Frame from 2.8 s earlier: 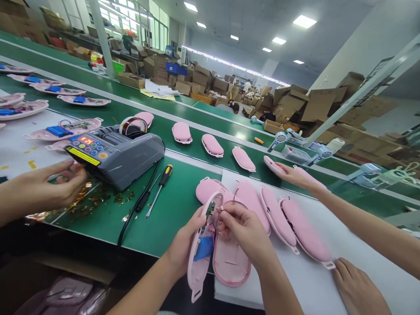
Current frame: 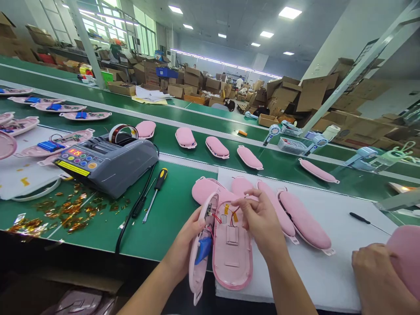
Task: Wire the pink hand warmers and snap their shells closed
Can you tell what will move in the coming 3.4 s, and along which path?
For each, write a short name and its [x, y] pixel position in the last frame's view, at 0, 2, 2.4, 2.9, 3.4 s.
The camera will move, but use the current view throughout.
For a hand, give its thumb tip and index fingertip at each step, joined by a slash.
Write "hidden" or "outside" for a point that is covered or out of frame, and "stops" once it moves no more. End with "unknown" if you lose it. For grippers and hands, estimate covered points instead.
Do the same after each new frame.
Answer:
pink hand warmer: [219, 243] [217, 246] [222, 243] [208, 237] [199, 238]
left hand: [207, 220]/[215, 203] [200, 214]/[200, 198] [206, 226]/[205, 200] [195, 220]/[190, 201] [181, 224]/[199, 202]
right hand: [238, 197]/[238, 194] [242, 242]/[246, 225] [241, 249]/[238, 238] [221, 250]/[223, 235] [214, 263]/[218, 244]

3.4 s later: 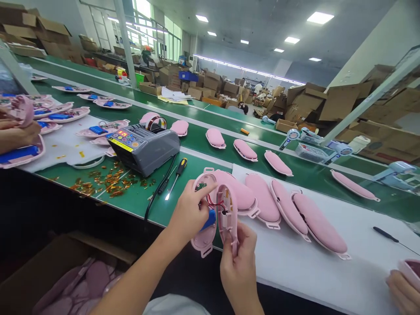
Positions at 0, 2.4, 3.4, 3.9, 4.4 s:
pink hand warmer: [215, 214] [248, 235] [259, 241] [258, 228] [266, 229]
left hand: [201, 200]/[218, 185] [255, 285]/[259, 194] [305, 261]/[288, 227] [255, 222]/[261, 217] [263, 221]/[264, 213]
right hand: [228, 237]/[232, 223] [278, 201]/[250, 203] [317, 217]/[292, 223] [275, 236]/[275, 224] [283, 235]/[284, 221]

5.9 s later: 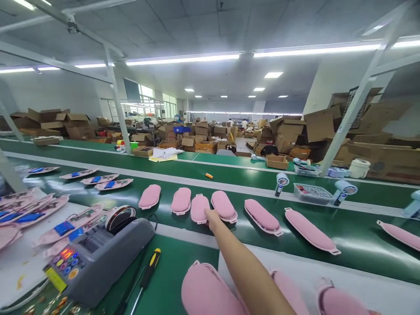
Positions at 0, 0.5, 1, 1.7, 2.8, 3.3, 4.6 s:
pink hand warmer: [199, 208] [204, 217] stops
pink hand warmer: [224, 206] [225, 206] outside outside hidden outside outside
small black screwdriver: [130, 287] [130, 287] [130, 287] [130, 287] [130, 287] [134, 306] hidden
right hand: [201, 205]/[205, 203] [222, 211]/[227, 207] outside outside [125, 313]/[134, 294] outside unknown

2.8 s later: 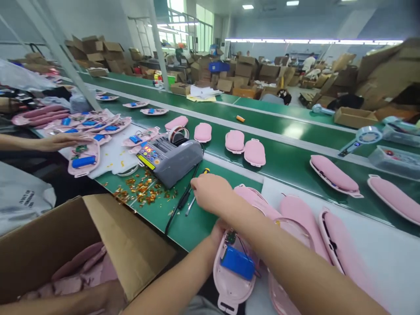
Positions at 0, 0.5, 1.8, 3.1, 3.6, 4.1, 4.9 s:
pink hand warmer: hidden [232, 244] [263, 242] hidden [269, 264] [266, 267] [257, 258]
small black screwdriver: [186, 194] [186, 197] hidden [198, 183] [209, 199] stops
right hand: [192, 194]/[195, 186] [189, 208]/[185, 206] unknown

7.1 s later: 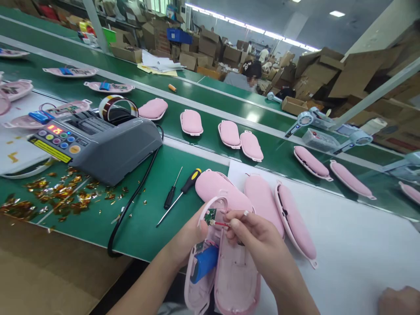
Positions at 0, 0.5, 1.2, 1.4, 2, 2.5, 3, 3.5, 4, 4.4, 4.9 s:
pink hand warmer: [220, 261] [216, 264] [214, 259] [214, 258] [216, 262] [228, 254] [225, 251] [221, 249] [218, 253] [217, 259] [213, 258]
left hand: [205, 221]/[232, 205] [203, 226]/[229, 200] [190, 229]/[223, 199] [192, 227]/[224, 198] [216, 217]/[229, 196] [219, 209]/[223, 199] [224, 222]/[215, 192] [202, 225]/[209, 189] [201, 231]/[220, 209] [205, 233]/[211, 196] [199, 234]/[203, 198]
right hand: [231, 216]/[225, 220] [221, 226]/[217, 238] [217, 225]/[220, 244] [217, 224]/[219, 243] [225, 227]/[224, 231] [260, 287]/[259, 268] [246, 273]/[250, 258] [240, 265]/[243, 239] [236, 262]/[234, 227] [231, 267]/[232, 230] [228, 268]/[230, 229]

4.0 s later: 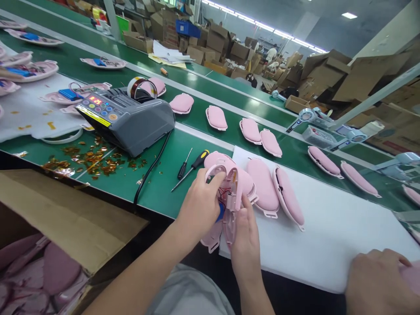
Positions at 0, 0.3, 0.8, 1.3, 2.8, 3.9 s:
left hand: [211, 190]/[227, 176] [216, 188]/[221, 161] [211, 189]/[215, 162] [217, 195]/[217, 167] [223, 175]/[228, 158] [229, 173]/[231, 167]
right hand: [239, 208]/[237, 190] [235, 212]/[236, 192] [233, 212]/[234, 191] [236, 217]/[235, 195] [245, 208]/[240, 189] [233, 210]/[232, 189]

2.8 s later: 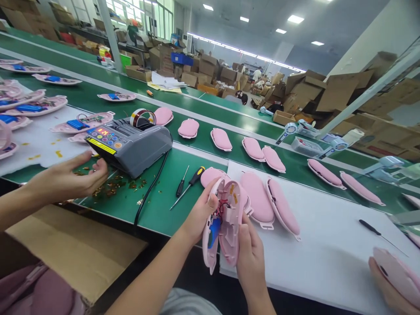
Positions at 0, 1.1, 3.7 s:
pink hand warmer: [222, 222] [218, 228] [261, 260]
left hand: [215, 192]/[222, 176] [222, 189]/[225, 183] [254, 279]/[271, 212]
right hand: [240, 222]/[234, 204] [229, 225]/[227, 204] [291, 201]/[256, 222]

